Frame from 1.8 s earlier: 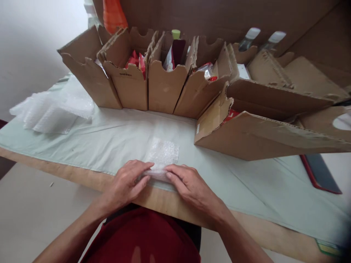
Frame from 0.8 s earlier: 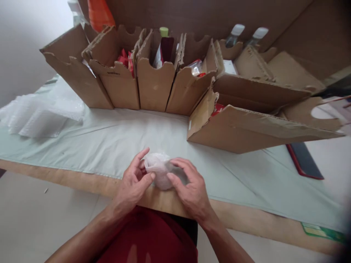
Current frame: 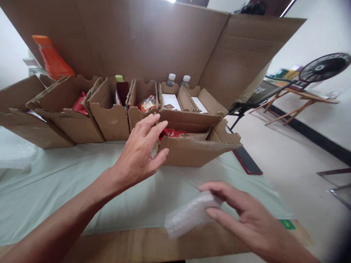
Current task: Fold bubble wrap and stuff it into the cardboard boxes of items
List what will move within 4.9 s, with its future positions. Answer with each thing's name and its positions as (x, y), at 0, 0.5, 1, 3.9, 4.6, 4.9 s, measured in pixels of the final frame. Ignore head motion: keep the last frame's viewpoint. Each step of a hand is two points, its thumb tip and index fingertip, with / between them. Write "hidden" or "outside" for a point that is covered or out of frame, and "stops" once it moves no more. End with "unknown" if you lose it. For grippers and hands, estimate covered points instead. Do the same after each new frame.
bubble wrap strip: (191, 213) (191, 122) (166, 146) (241, 195) hidden hidden
cardboard box with red snack packets: (193, 142) (196, 147) (195, 149) (242, 180) (237, 133) (227, 121)
left hand: (162, 151)/(170, 133) (160, 159)/(170, 156) (161, 162)/(171, 158) outside/(233, 213) (181, 205)/(189, 196) (181, 207)/(191, 198)
right hand: (210, 204)/(202, 190) (203, 118)/(210, 114) (170, 143)/(168, 144) (270, 213)/(246, 189) (233, 153)/(234, 145) (222, 142)/(222, 132)

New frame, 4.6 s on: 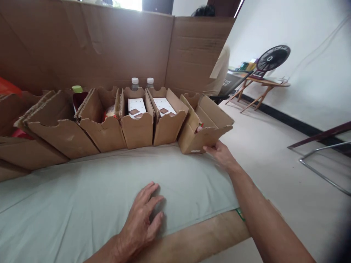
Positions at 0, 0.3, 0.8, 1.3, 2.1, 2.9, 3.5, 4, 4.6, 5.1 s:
cardboard box with red snack packets: (203, 126) (194, 116) (194, 116) (188, 112) stops
cardboard box with white carton: (167, 117) (167, 117) (167, 117) (165, 116) (213, 180) (116, 148) (118, 142) stops
flat bubble wrap strip: hidden hidden hidden hidden hidden hidden hidden hidden outside (2, 233)
left hand: (156, 212)/(163, 199) (156, 214)/(166, 201) (157, 213)/(167, 202) (157, 214)/(166, 204) (151, 192)/(145, 164) (79, 187)/(65, 168) (56, 202)/(52, 180) outside (17, 245)/(34, 233) outside
right hand: (202, 146)/(203, 138) (191, 137)/(192, 127) (188, 137)/(189, 130) (167, 125)/(164, 114) (263, 241)/(288, 214) (136, 169)/(140, 157) (138, 171)/(144, 171) (139, 172)/(145, 171) (136, 174)/(142, 173) unknown

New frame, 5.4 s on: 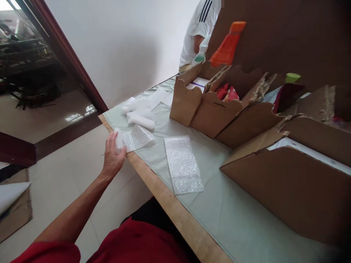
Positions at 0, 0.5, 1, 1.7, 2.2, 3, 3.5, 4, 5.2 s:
flat bubble wrap strip: (183, 164) (182, 163) (152, 130) stops
curled bubble wrap strip: (133, 139) (128, 145) (129, 149) (176, 128) (210, 172) (264, 256) (245, 231) (235, 222) (192, 199)
left hand: (125, 146)/(117, 133) (113, 144)/(103, 137) (113, 144)/(105, 137) (128, 117)/(127, 110) (191, 201)/(196, 159) (214, 194)/(215, 180) (207, 186)/(213, 164) (211, 213)/(224, 199) (206, 144)/(213, 141)

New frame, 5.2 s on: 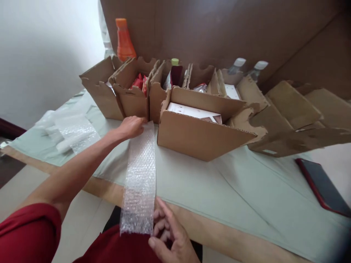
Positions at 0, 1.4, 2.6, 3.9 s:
curled bubble wrap strip: (140, 179) (142, 154) (142, 162) (145, 177)
left hand: (140, 129)/(146, 124) (127, 173)/(127, 157) (129, 176)/(132, 168) (130, 193)/(134, 179)
right hand: (152, 241)/(152, 201) (145, 186)/(137, 180) (147, 176)/(144, 170) (149, 180)/(146, 175)

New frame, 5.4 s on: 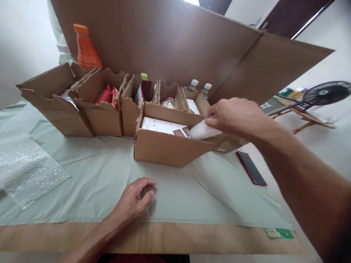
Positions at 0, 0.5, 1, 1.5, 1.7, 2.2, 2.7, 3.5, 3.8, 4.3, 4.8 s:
cardboard box with white carton: (173, 139) (173, 139) (178, 145) (140, 139) (229, 155) (214, 171) (246, 179) (228, 143) (216, 127) (219, 121) (219, 121)
cardboard box with white carton: (193, 104) (193, 104) (193, 104) (193, 104) (193, 104) (193, 104) (193, 104) (193, 104) (193, 104) (193, 104) (201, 144)
curled bubble wrap strip: (203, 130) (193, 135) (193, 135) (193, 135) (193, 135) (193, 135) (193, 135) hidden hidden hidden hidden
left hand: (152, 192)/(156, 187) (149, 189)/(153, 185) (159, 152)/(149, 136) (113, 162)/(98, 148) (169, 173)/(162, 159) (174, 178)/(170, 166) (203, 174)/(199, 154) (208, 188)/(204, 161) (206, 186)/(202, 162) (206, 186)/(211, 172) (173, 202)/(178, 193)
right hand: (209, 122)/(211, 123) (215, 126)/(208, 127) (195, 153)/(192, 143) (195, 161)/(192, 141) (253, 181)/(244, 166) (243, 201)/(242, 181) (251, 208)/(261, 186) (219, 163)/(226, 159) (212, 147)/(217, 148) (209, 144)/(209, 132) (220, 164)/(212, 163)

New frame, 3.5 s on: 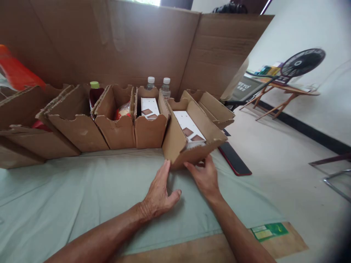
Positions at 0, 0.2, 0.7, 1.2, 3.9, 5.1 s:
cardboard box with white carton: (192, 135) (181, 121) (183, 113) stops
cardboard box with white carton: (151, 119) (151, 119) (151, 119) (154, 146) (146, 137) (146, 137)
flat bubble wrap strip: outside outside outside outside outside (111, 212)
left hand: (177, 191)/(170, 161) (175, 190)/(170, 163) (174, 190)/(179, 171) (129, 221)/(137, 208) outside/(15, 227) (30, 227)/(44, 213)
right hand: (185, 160)/(196, 154) (180, 143)/(187, 143) (162, 142)/(163, 129) (166, 166)/(159, 166) (84, 213)/(98, 194) (150, 205)/(152, 197)

